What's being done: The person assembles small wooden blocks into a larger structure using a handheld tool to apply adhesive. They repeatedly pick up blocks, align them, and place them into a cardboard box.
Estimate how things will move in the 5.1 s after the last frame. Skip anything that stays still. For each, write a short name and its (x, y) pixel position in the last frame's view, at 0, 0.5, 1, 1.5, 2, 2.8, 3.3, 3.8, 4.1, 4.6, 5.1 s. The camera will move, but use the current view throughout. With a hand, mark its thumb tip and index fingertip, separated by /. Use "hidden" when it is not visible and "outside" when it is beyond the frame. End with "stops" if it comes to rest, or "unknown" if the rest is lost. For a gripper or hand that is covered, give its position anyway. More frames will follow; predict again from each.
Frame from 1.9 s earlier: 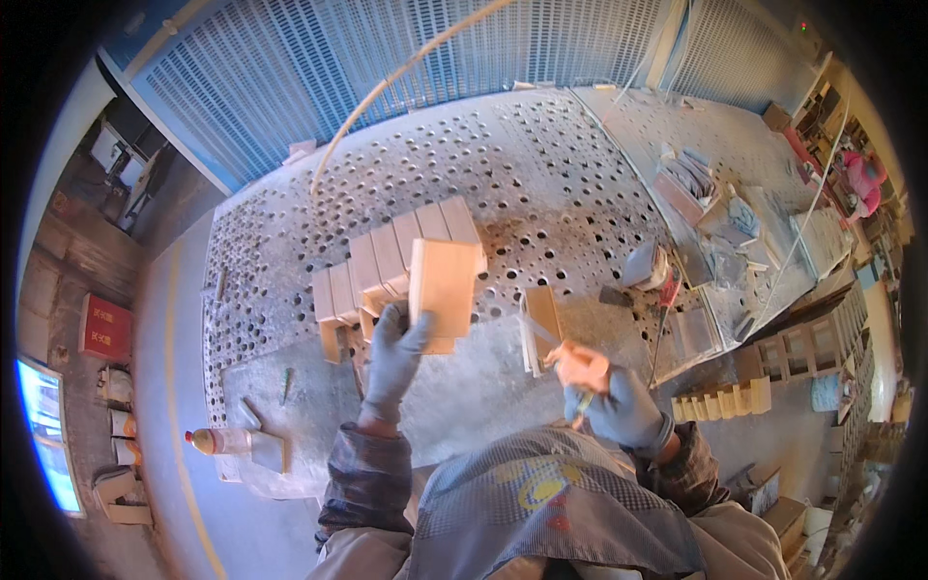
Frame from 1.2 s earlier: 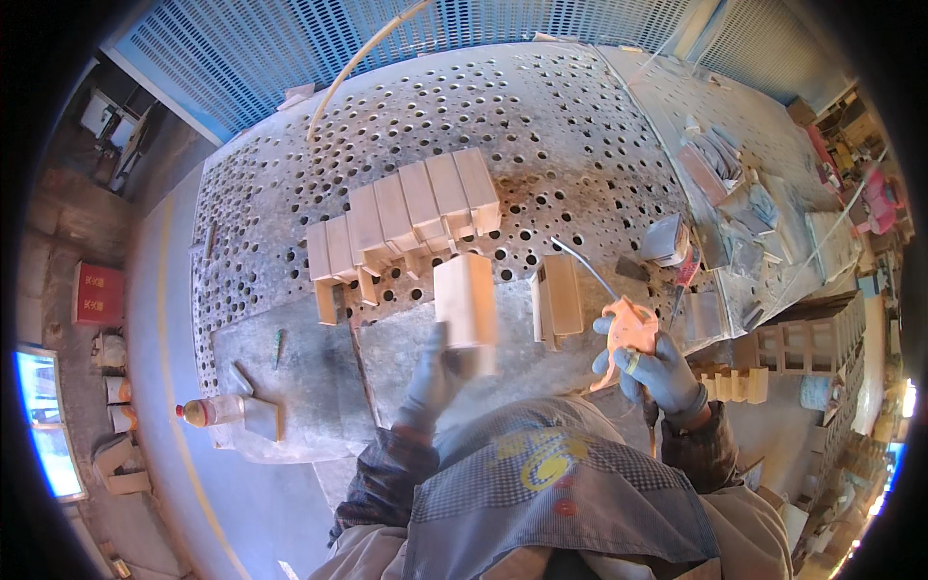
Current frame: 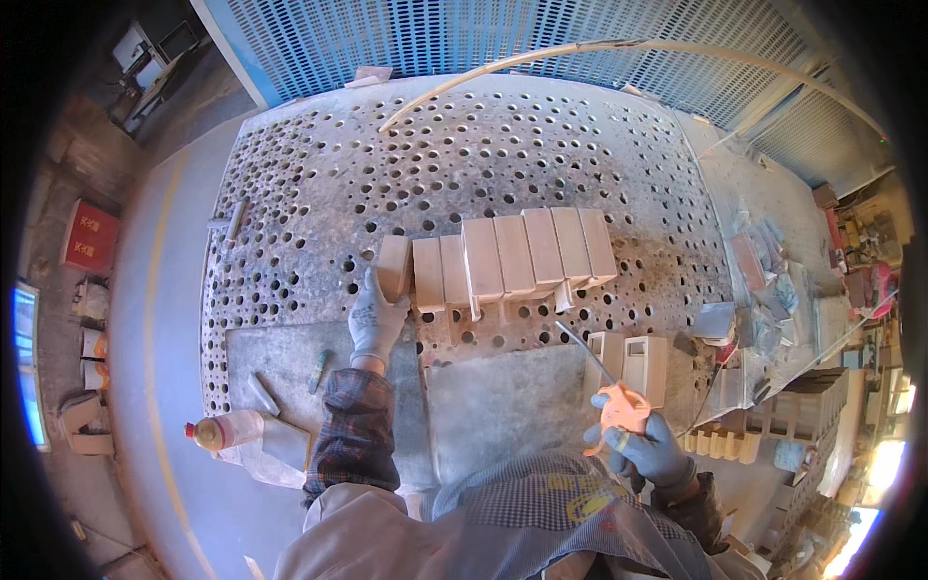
orange air blow gun: (624, 409) (602, 357) (700, 403) (607, 456) (616, 431) (637, 437) (585, 385) (676, 410) (668, 405) (583, 299) (631, 411)
small wooden box: (393, 267) (412, 299) (564, 371) (571, 360) (580, 379) (590, 375) stops
small wooden box: (481, 257) (481, 257) (481, 257) (481, 257) (481, 257) (471, 263) (409, 289) (530, 371) (561, 376) stops
small wooden box: (513, 254) (513, 254) (513, 254) (513, 254) (513, 254) (513, 254) (513, 254) (513, 254) (513, 254) (499, 254) (521, 326)
left hand: (402, 298)/(368, 267) (378, 315)/(377, 280) (536, 380)/(531, 356) (546, 353)/(533, 329) (588, 357)/(585, 321) (470, 298)/(436, 242) (368, 311)/(412, 304) (535, 392)/(510, 363) (523, 324)/(485, 289) (500, 288)/(477, 238) (481, 339)/(476, 301)
right hand: (615, 431)/(602, 402) (590, 379)/(579, 343) (685, 431)/(669, 405) (610, 466)/(600, 451) (614, 447)/(605, 440) (632, 455)/(617, 427) (580, 405)/(567, 358) (665, 428)/(655, 424) (658, 424)/(647, 416) (594, 332)/(587, 292) (629, 436)/(612, 400)

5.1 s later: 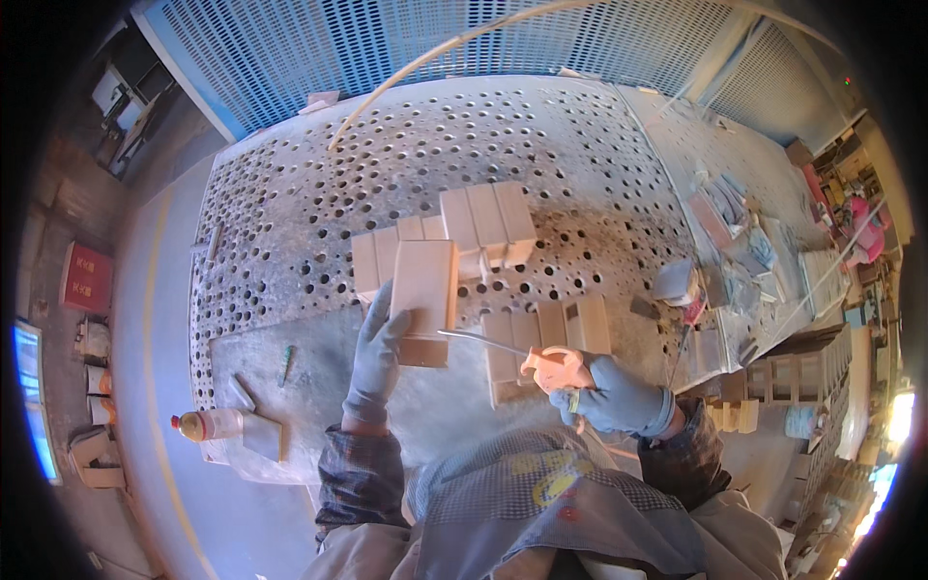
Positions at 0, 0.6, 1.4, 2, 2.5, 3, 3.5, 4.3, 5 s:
orange air blow gun: (558, 368) (615, 385) (633, 391) (651, 363) (645, 350) (631, 339) (617, 355) (579, 402) (620, 346)
small wooden box: (425, 290) (486, 354) (521, 334) (559, 329) stops
small wooden box: (458, 220) (458, 220) (458, 220) (458, 220) (453, 226) (433, 237) (399, 380) (403, 368) (396, 377)
left hand: (398, 309)/(398, 279) (431, 365)/(457, 348) (517, 361)/(494, 323) (570, 360)/(541, 316) (446, 271)/(440, 230) (430, 260)/(408, 222) (390, 410)/(378, 381) (361, 378)/(364, 379) (397, 404)/(376, 358)
right hand: (558, 394)/(537, 359) (625, 415)/(612, 380) (638, 411)/(630, 374) (650, 379)/(651, 366) (638, 363)/(633, 333) (616, 351)/(609, 317) (607, 391)/(598, 372) (575, 436)/(558, 406) (649, 332)/(648, 323)

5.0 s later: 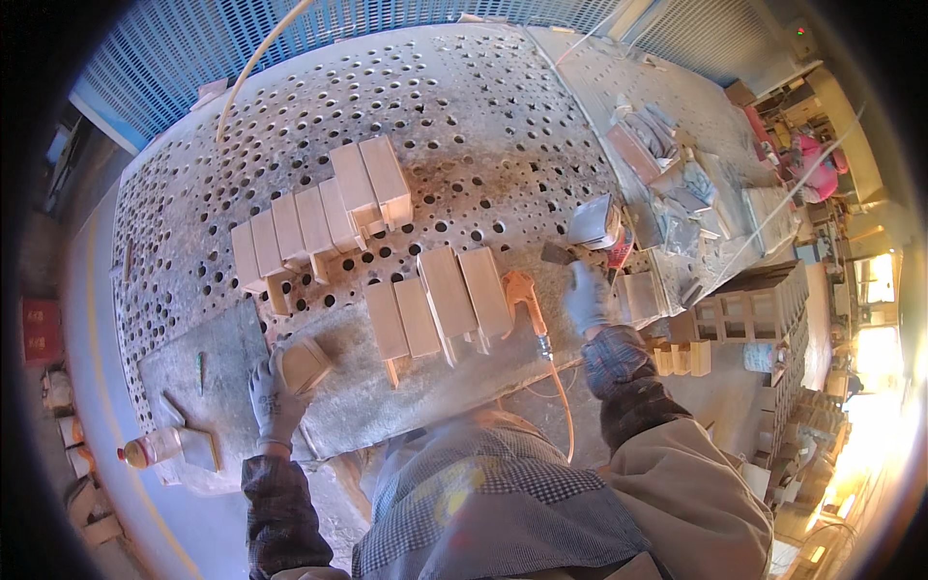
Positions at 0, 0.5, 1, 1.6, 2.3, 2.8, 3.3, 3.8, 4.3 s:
orange air blow gun: (522, 294) (522, 294) (522, 294) (522, 294) (522, 294) (522, 294) (530, 285) (516, 262) (391, 336)
putty knife: hidden (605, 241) (336, 367) (334, 365) (343, 363) (569, 268) hidden hidden hidden
small wooden box: (303, 365) (307, 390) (323, 383) (318, 385) (315, 390) (302, 394) (284, 371) (274, 252) (223, 235)
left hand: (310, 394)/(280, 350) (288, 407)/(283, 414) (307, 403)/(305, 405) (306, 404)/(301, 405) (299, 406)/(300, 405) (306, 421)/(261, 395) (299, 398)/(253, 363) (269, 298)/(239, 230) (196, 239)/(225, 220)
right hand: (572, 281)/(571, 271) (598, 267)/(602, 244) (365, 391)/(354, 367) (361, 392)/(349, 368) (359, 377)/(354, 379) (564, 290)/(570, 264) (547, 299)/(552, 270) (559, 302)/(490, 335) (391, 375)/(381, 329)

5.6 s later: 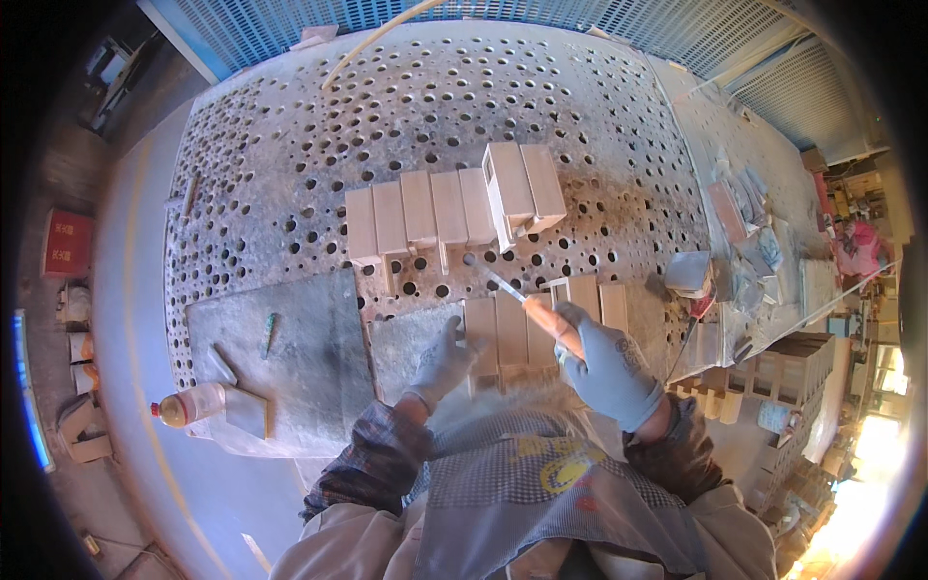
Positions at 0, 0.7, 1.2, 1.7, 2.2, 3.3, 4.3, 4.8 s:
orange air blow gun: (552, 322) (594, 356) (607, 330) (663, 346) (611, 264) (668, 343) (662, 319) (622, 377)
small wooden box: (480, 336) (460, 341) (474, 330) (484, 341) stops
small wooden box: (508, 183) (508, 183) (508, 183) (504, 179) (453, 189) (554, 332) stops
small wooden box: (544, 183) (544, 183) (544, 183) (544, 183) (544, 183) (552, 189) (484, 283) (473, 324)
left hand: (481, 342)/(455, 321) (438, 366)/(439, 337) (476, 362)/(470, 329) (509, 241)/(472, 198) (436, 212)/(442, 200) (541, 218)/(521, 161) (476, 319)/(438, 304) (409, 350)/(447, 330)
right hand: (569, 360)/(569, 316) (622, 393)/(603, 362) (611, 364)/(603, 345) (661, 373)/(649, 352) (607, 298)/(599, 293) (670, 366)/(660, 363) (662, 347)/(650, 337) (634, 403)/(623, 377)

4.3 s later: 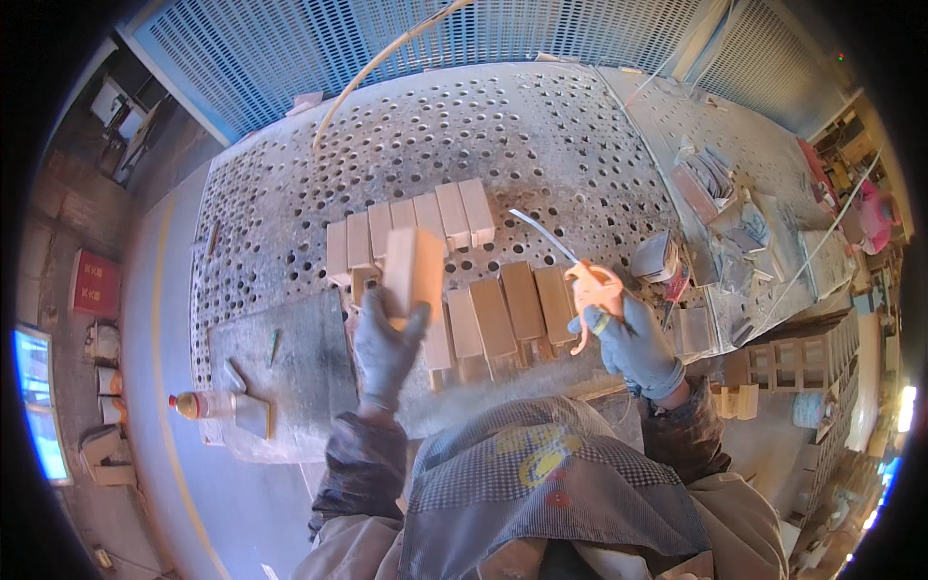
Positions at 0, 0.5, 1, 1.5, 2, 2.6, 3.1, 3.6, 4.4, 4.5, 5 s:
orange air blow gun: (594, 289) (569, 355) (603, 293) (598, 292) (585, 285) (556, 301) (475, 373) (487, 385) (545, 315) (532, 307) (455, 235)
small wooden box: (413, 273) (411, 310) (462, 324) stops
small wooden box: (336, 249) (336, 249) (336, 249) (336, 249) (337, 246) (288, 267) (288, 302) (319, 309) (414, 341) stops
small wooden box: (358, 241) (358, 241) (358, 241) (358, 241) (358, 241) (358, 241) (358, 241) (358, 241) (358, 241) (365, 242) (333, 233)
left hand: (421, 310)/(391, 301) (368, 339)/(405, 327) (472, 362)/(445, 345) (428, 343)/(413, 328) (336, 288)/(332, 249) (265, 292)/(294, 289) (290, 335)/(309, 344) (296, 350)/(312, 323) (370, 298)/(339, 273) (373, 301)/(347, 277) (313, 254)/(328, 245)
right hand: (589, 310)/(580, 305) (572, 372)/(560, 349) (601, 305)/(588, 308) (594, 306)/(585, 307) (578, 301)/(578, 308) (550, 322)/(540, 306) (481, 395)/(457, 352) (504, 407)/(470, 367) (536, 344)/(531, 318) (521, 327)/(516, 296) (436, 263)/(434, 250)

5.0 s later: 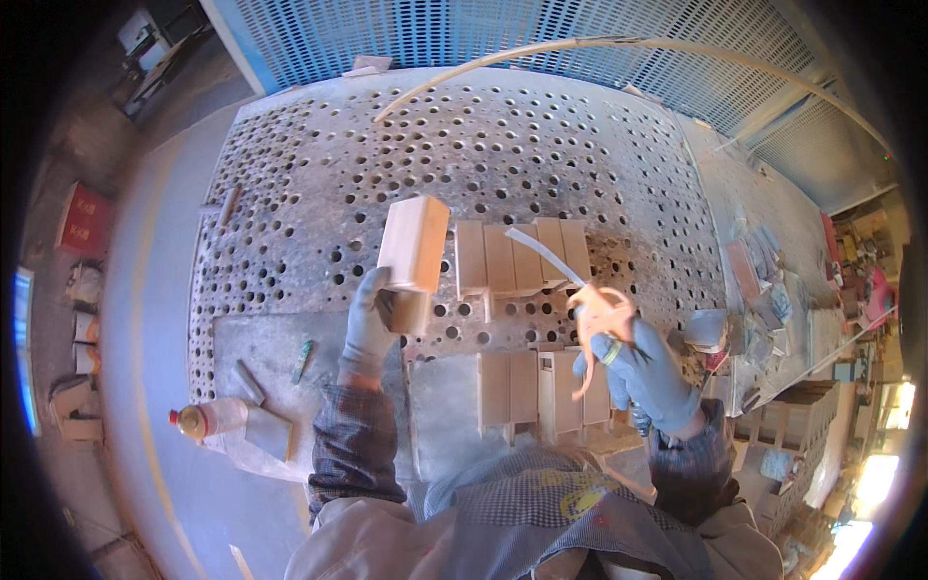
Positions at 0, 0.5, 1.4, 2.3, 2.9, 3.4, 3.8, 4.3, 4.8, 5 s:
orange air blow gun: (603, 313) (638, 401) (552, 322) (658, 389) (619, 440) (695, 392) (697, 386) (695, 392) (688, 392) (688, 383)
small wooden box: (413, 246) (488, 339) (531, 388) stops
small wooden box: (470, 255) (470, 255) (457, 254) (478, 370) (452, 374) (475, 442) (487, 526) (455, 433) (472, 386) (498, 388)
left hand: (387, 270)/(398, 256) (479, 377)/(441, 335) (452, 281)/(427, 241) (451, 381)/(432, 357) (466, 416)/(465, 404) (452, 474)/(443, 422) (469, 551)/(462, 504) (425, 459)/(474, 443) (482, 423)/(442, 391) (500, 417)/(475, 386)
right hand: (583, 342)/(570, 319) (633, 428)/(621, 392) (561, 348)/(563, 318) (644, 415)/(633, 379) (619, 463)/(614, 432) (685, 415)/(676, 381) (691, 403)/(679, 389) (684, 414)/(677, 386) (678, 416)/(670, 393) (679, 405)/(670, 382)

